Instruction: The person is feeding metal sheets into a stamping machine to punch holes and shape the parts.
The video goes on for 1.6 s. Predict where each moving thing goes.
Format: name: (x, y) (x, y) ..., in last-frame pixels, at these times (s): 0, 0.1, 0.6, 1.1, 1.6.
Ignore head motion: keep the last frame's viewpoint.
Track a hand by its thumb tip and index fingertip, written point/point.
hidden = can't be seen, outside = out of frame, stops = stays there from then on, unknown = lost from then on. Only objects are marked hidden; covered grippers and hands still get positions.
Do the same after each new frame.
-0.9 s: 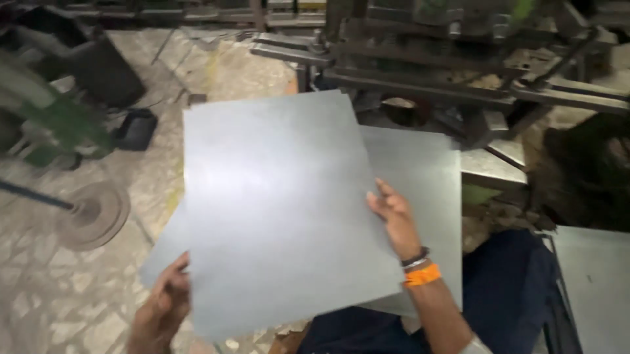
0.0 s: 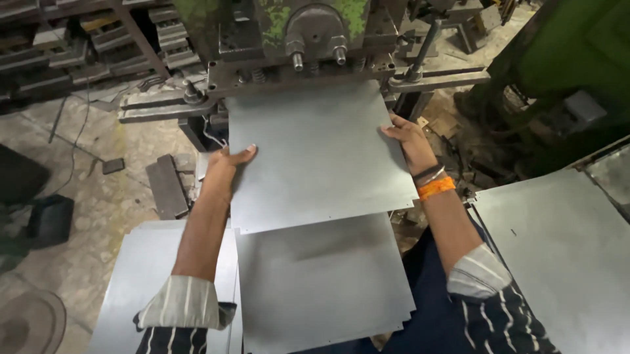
grey metal sheet with notched corners: (315, 154) (313, 155) (310, 158) (312, 160) (311, 237)
left hand: (254, 151)/(247, 146) (253, 151)/(246, 147) (245, 150)/(240, 150) (251, 146)/(243, 143) (251, 259)/(235, 236)
right hand: (382, 129)/(380, 117) (382, 128)/(380, 116) (371, 129)/(373, 119) (374, 128)/(377, 118) (371, 226)/(373, 204)

